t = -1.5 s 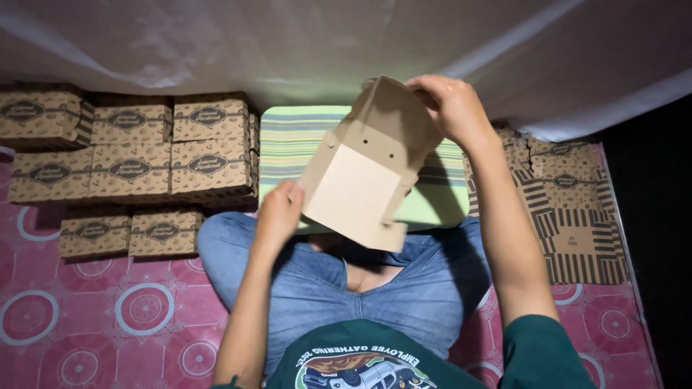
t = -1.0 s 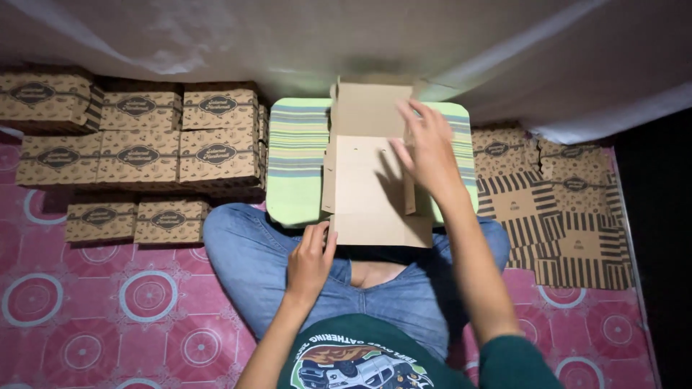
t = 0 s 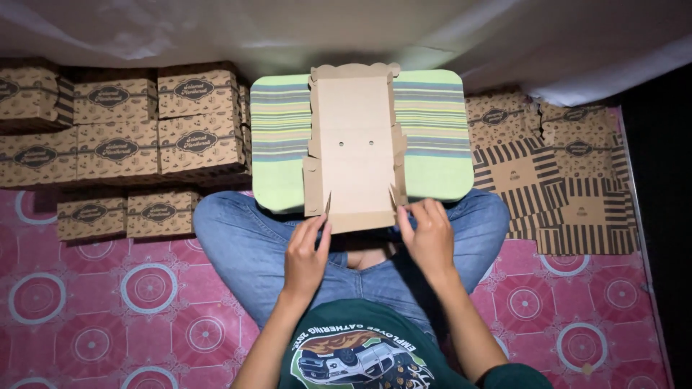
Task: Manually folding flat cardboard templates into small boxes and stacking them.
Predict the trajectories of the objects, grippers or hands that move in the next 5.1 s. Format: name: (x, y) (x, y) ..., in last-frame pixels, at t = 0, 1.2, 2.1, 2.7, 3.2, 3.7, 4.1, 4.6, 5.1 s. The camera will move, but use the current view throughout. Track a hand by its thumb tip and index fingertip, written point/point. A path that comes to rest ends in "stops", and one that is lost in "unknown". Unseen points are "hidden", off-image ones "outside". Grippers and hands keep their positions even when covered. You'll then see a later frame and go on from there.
brown cardboard box template: (356, 149) (355, 140) (358, 139) (357, 137) (358, 138) (357, 138) (352, 137) stops
left hand: (329, 226)/(327, 214) (324, 207)/(307, 182) (328, 208)/(317, 193) (329, 209)/(322, 200) (332, 212)/(327, 198) (394, 211)/(386, 196) (384, 206)/(382, 196) (387, 208)/(386, 197) (392, 209)/(389, 196)
right hand: (401, 210)/(406, 213) (326, 213)/(326, 202) (331, 216)/(328, 208) (336, 207)/(332, 202) (344, 205)/(337, 194) (410, 198)/(416, 181) (399, 201)/(406, 186) (390, 201)/(399, 190) (393, 199)/(401, 191)

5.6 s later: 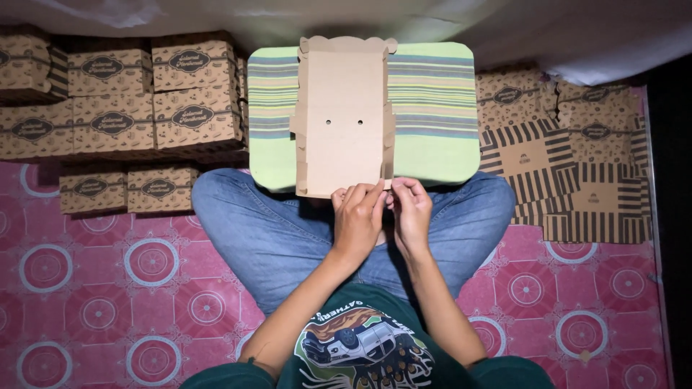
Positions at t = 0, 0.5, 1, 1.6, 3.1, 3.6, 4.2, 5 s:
brown cardboard box template: (344, 119) (345, 122) (348, 119) (351, 122) (358, 138) (348, 140) stops
left hand: (387, 197)/(386, 183) (387, 202)/(391, 188) (323, 148)/(297, 125) (328, 152)/(323, 123) (347, 133)/(346, 132) (318, 156)/(313, 128) (305, 152)/(292, 119) (310, 149)/(293, 124)
right hand: (393, 184)/(395, 181) (402, 183)/(396, 181) (385, 144)/(405, 123) (374, 144)/(379, 119) (389, 135)/(390, 127) (385, 134)/(386, 129) (318, 147)/(317, 141) (322, 150)/(317, 142)

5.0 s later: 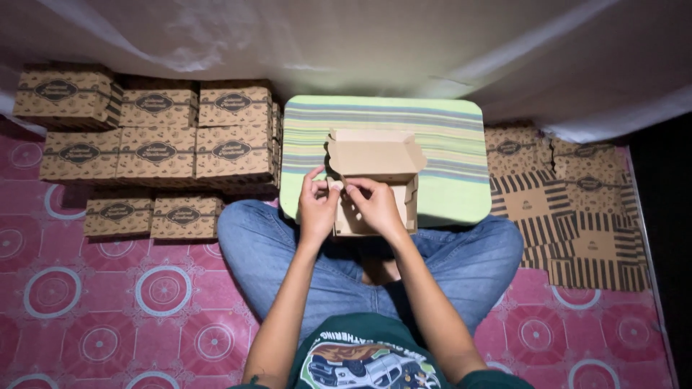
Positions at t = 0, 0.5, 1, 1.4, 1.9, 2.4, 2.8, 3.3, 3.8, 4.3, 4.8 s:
left hand: (337, 190)/(323, 167) (338, 189)/(327, 170) (335, 189)/(329, 177) (336, 188)/(331, 179) (335, 186)/(335, 179) (413, 185)/(397, 181) (402, 190)/(404, 183) (404, 195)/(407, 185) stops
right hand: (350, 191)/(344, 184) (348, 193)/(342, 186) (340, 198)/(345, 185) (343, 193)/(343, 189) (365, 190)/(362, 185) (407, 198)/(408, 185) (408, 193)/(414, 179) (410, 189)/(416, 180) (409, 190)/(416, 180) (417, 189)/(419, 183) (418, 193)/(421, 184)

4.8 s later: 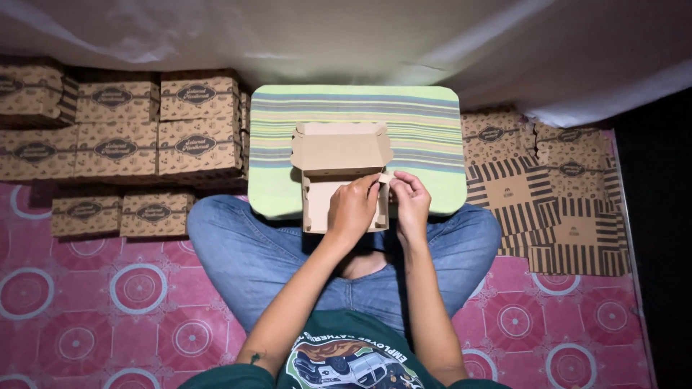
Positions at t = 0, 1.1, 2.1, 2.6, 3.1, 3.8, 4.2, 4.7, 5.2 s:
left hand: (375, 188)/(378, 179) (379, 191)/(385, 180) (306, 140)/(301, 124) (295, 129)/(297, 102) (296, 129)/(296, 105) (298, 135)/(293, 105) (297, 135)/(295, 105) (298, 139)/(294, 113) (297, 140)/(294, 113)
right hand: (392, 184)/(395, 174) (384, 181)/(387, 174) (388, 133)/(398, 121) (392, 117)/(398, 101) (392, 114)/(401, 103) (391, 100)/(391, 97) (389, 117)/(389, 111) (394, 118)/(404, 107) (399, 98)/(404, 91)

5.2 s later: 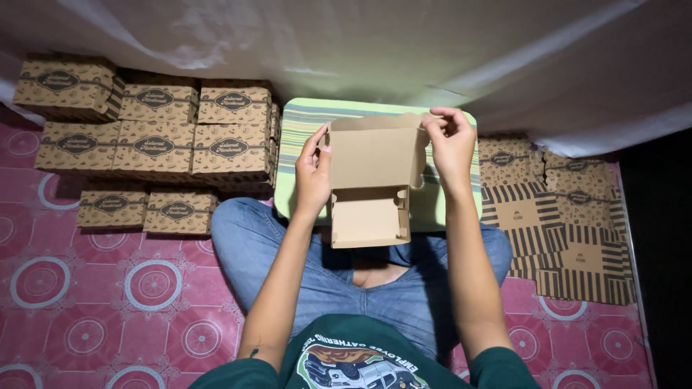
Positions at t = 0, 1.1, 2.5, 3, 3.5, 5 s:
brown cardboard box template: (372, 184) (377, 189) (382, 190) (384, 192) (384, 193) (376, 195)
left hand: (327, 150)/(327, 125) (335, 152)/(337, 136) (343, 152)/(344, 152) (345, 153)/(344, 152) (345, 154)/(347, 153) (331, 152)/(330, 146)
right hand: (425, 119)/(430, 113) (349, 151)/(349, 146) (349, 159)/(348, 153) (350, 161)/(347, 156) (352, 161)/(349, 155) (396, 183)/(392, 175)

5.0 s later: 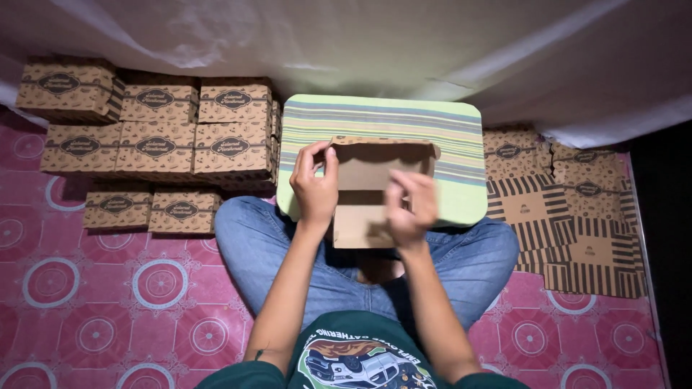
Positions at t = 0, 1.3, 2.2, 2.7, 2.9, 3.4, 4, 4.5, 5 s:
brown cardboard box template: (377, 191) (369, 206) (369, 207) (369, 206) (368, 206) (368, 209) stops
left hand: (330, 149)/(330, 143) (392, 191)/(394, 183) (399, 192)/(399, 181) (397, 191)/(399, 180) (398, 191)/(398, 181) (398, 193)/(399, 182) (397, 192)/(398, 180) (398, 196)/(397, 185) (395, 200)/(397, 193)
right hand: (397, 179)/(393, 171) (405, 189)/(406, 186) (408, 188)/(408, 187) (408, 187)/(408, 187) (407, 187)/(407, 187) (407, 188)/(407, 187) (405, 188)/(408, 186) (406, 191)/(404, 191) (410, 195)/(402, 196)

